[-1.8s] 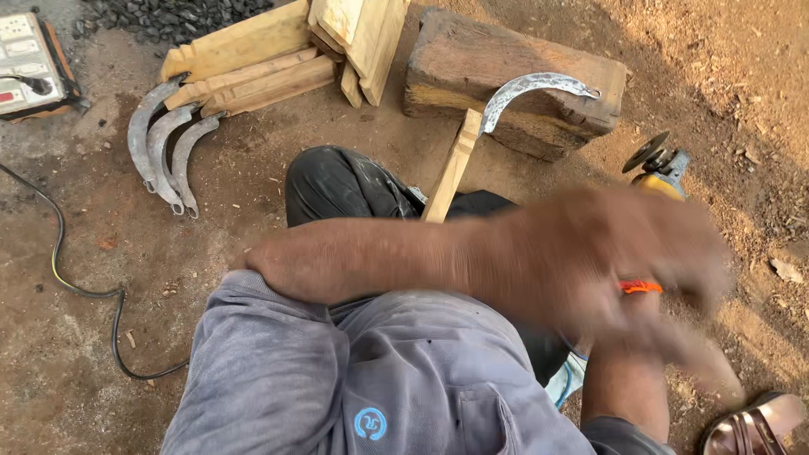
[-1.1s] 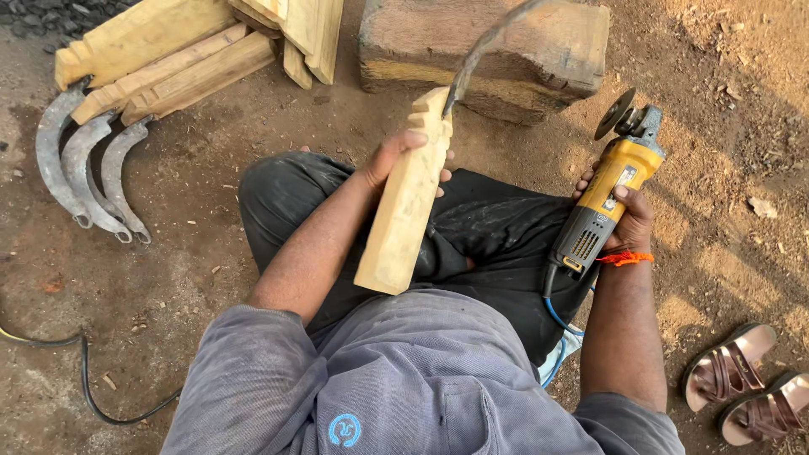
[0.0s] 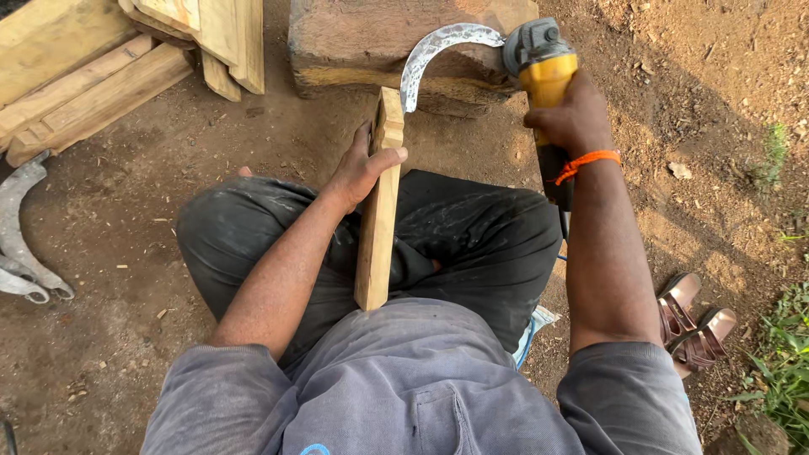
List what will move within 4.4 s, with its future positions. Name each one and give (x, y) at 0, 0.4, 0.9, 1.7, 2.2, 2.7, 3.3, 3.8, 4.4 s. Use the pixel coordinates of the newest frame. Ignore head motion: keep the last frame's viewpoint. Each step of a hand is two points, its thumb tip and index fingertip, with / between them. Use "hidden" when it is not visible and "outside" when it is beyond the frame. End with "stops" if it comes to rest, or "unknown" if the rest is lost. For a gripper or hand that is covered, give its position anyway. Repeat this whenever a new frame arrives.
yellow angle grinder: (551, 99) (535, 88) (527, 88) (517, 89) (522, 84) (510, 85) (512, 84) (499, 85) (496, 87)
right hand: (531, 120)/(563, 85) (515, 114)/(553, 75) (512, 113)/(547, 77) (502, 116)/(534, 68) (501, 113)/(540, 75) (493, 111)/(528, 63) (491, 111)/(528, 67) (489, 117)/(526, 73) (486, 119)/(521, 73)

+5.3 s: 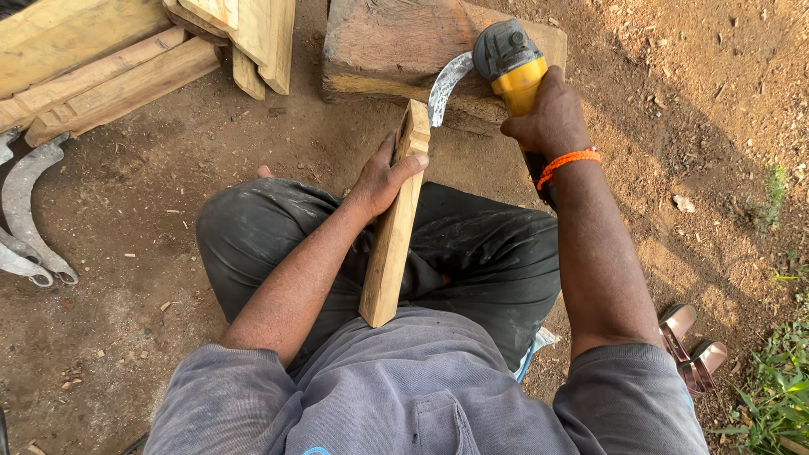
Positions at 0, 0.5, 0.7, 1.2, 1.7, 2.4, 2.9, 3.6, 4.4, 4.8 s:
yellow angle grinder: (523, 99) (514, 104) (516, 99) (502, 108) (503, 106) (499, 140) (508, 109) (524, 97) (497, 109) (548, 101)
right hand: (506, 131)/(544, 88) (501, 131)/(538, 87) (500, 131)/(537, 86) (493, 137)/(521, 89) (491, 140)/(522, 94) (490, 171)/(517, 104) (498, 144)/(529, 94) (507, 128)/(543, 87) (486, 141)/(510, 90) (530, 132)/(561, 92)

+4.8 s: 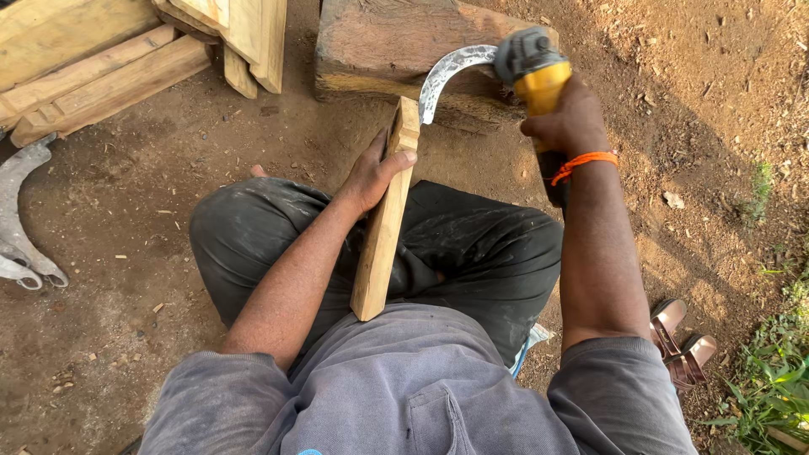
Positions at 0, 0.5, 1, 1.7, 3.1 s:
curved metal blade with wooden base: (397, 178) (399, 177) (401, 177) (397, 178) (430, 206)
yellow angle grinder: (545, 101) (542, 96) (496, 118) (507, 112) (580, 212)
left hand: (412, 157)/(396, 127) (414, 156)/(397, 123) (413, 154)/(400, 125) (411, 155)/(401, 127) (408, 261)/(428, 259)
right hand: (527, 132)/(557, 92) (530, 128)/(562, 87) (487, 150)/(513, 98) (490, 143)/(514, 94) (587, 212)/(568, 187)

